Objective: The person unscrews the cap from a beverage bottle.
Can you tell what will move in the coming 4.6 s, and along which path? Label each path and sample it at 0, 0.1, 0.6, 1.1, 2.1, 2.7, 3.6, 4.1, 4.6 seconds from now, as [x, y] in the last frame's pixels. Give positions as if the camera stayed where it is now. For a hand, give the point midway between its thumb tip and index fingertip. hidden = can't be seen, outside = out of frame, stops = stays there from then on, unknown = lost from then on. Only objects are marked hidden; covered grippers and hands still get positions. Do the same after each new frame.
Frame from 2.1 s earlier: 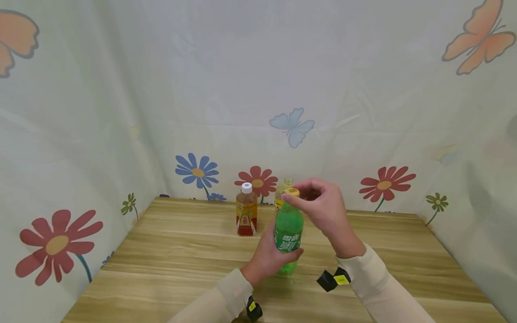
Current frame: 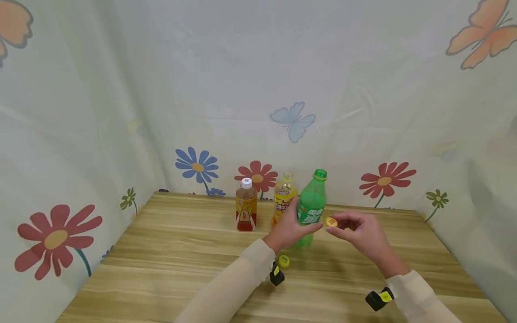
green Sprite bottle: [312, 208] [313, 208] [319, 208] [325, 206] stops
golden yellow bottle cap: [331, 223] [331, 225] [336, 233] [330, 247] [323, 261] stops
left hand: [318, 209] [319, 209] [328, 210] [330, 208] [331, 208] [330, 211] [330, 211] [320, 216] [315, 227]
right hand: [331, 222] [331, 225] [335, 232] [330, 245] [324, 259] stops

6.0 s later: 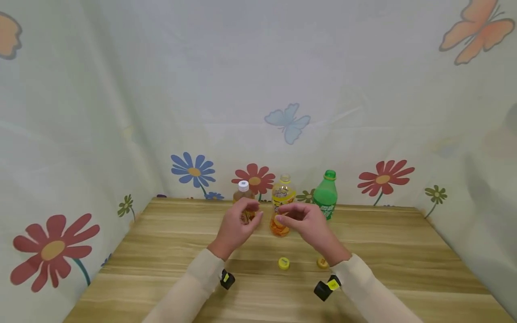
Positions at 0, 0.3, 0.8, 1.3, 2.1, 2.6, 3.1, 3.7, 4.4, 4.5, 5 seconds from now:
iced tea bottle: [244, 198] [244, 198] [244, 198] [245, 212] [243, 211] [243, 211] [243, 211] [240, 210] [244, 213] [246, 214] [261, 228]
white bottle cap: [243, 185] [243, 185] [243, 185] [243, 185] [243, 185] [244, 185] [243, 185] [239, 184] [244, 184] [246, 185] [265, 195]
left hand: [266, 209] [250, 202] [246, 196] [248, 196] [252, 201] [253, 201] [253, 202] [252, 202] [257, 204] [260, 205] [275, 217]
right hand: [280, 213] [272, 205] [258, 195] [250, 188] [246, 184] [246, 183] [245, 183] [241, 182] [244, 184] [246, 185] [264, 196]

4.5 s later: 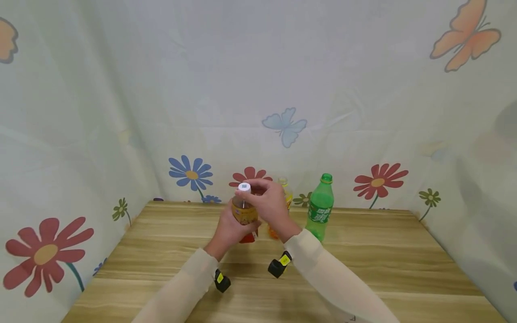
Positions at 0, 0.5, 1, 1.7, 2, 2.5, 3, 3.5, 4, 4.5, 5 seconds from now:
iced tea bottle: [246, 214] [261, 227] [275, 236] [284, 239] stops
white bottle cap: [244, 188] [262, 197] [278, 204] [287, 206] stops
left hand: [258, 208] [273, 219] [288, 230] [296, 232] stops
right hand: [244, 187] [262, 198] [277, 203] [285, 207] stops

